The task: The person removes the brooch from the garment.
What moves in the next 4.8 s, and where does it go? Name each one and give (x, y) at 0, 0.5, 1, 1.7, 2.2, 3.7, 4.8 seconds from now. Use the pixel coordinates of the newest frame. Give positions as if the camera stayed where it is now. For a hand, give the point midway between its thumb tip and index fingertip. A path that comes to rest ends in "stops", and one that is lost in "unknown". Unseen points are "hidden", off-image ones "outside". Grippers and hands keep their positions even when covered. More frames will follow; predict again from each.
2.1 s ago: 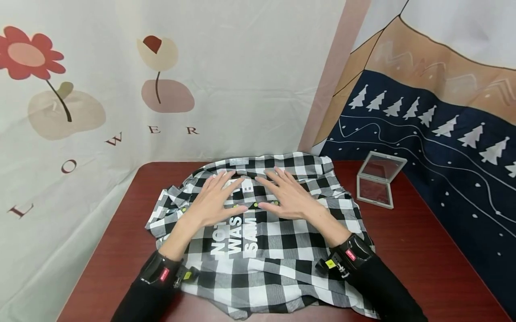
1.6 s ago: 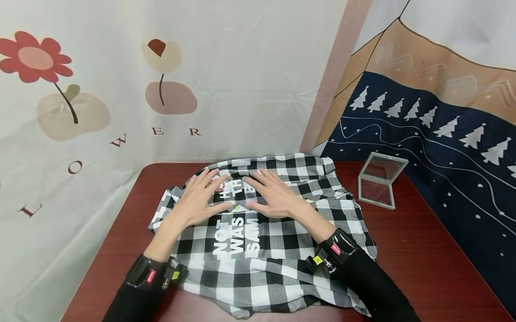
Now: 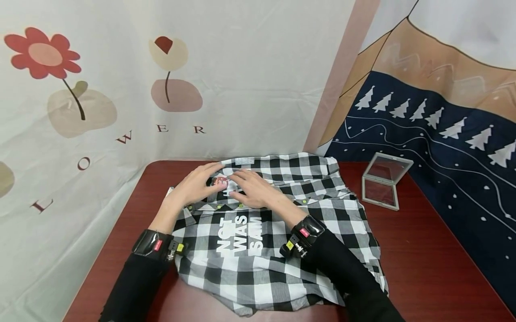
left hand: (224, 176) (226, 182) (223, 184) (218, 185) (217, 184) (218, 177) (218, 176)
right hand: (229, 185) (229, 185) (226, 185) (220, 186) (219, 186) (221, 178) (221, 174)

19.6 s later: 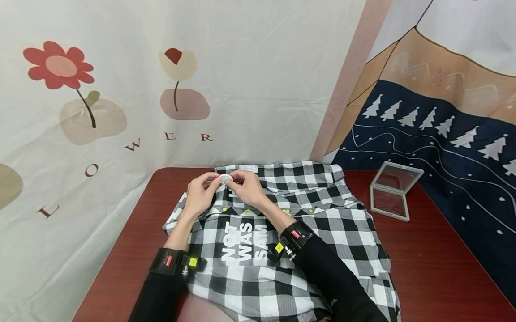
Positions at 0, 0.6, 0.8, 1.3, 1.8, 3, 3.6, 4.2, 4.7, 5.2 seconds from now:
left hand: (221, 177) (221, 177) (221, 177) (222, 178) (222, 179) (221, 177) (223, 186) stops

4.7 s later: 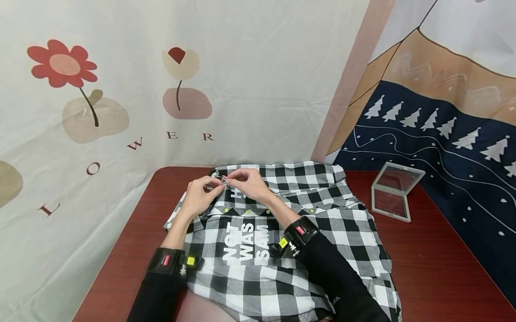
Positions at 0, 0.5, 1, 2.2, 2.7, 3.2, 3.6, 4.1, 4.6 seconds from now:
round red and white brooch: (227, 179) (228, 178) (231, 177) (259, 169) (281, 170) (292, 170) (300, 169) (293, 175) (286, 184)
left hand: (224, 187) (223, 187) (220, 189) (227, 185) (237, 195) (240, 200) (250, 184) (272, 178) (274, 180)
right hand: (226, 181) (228, 181) (230, 181) (260, 173) (284, 171) (294, 170) (302, 169) (295, 175) (289, 183)

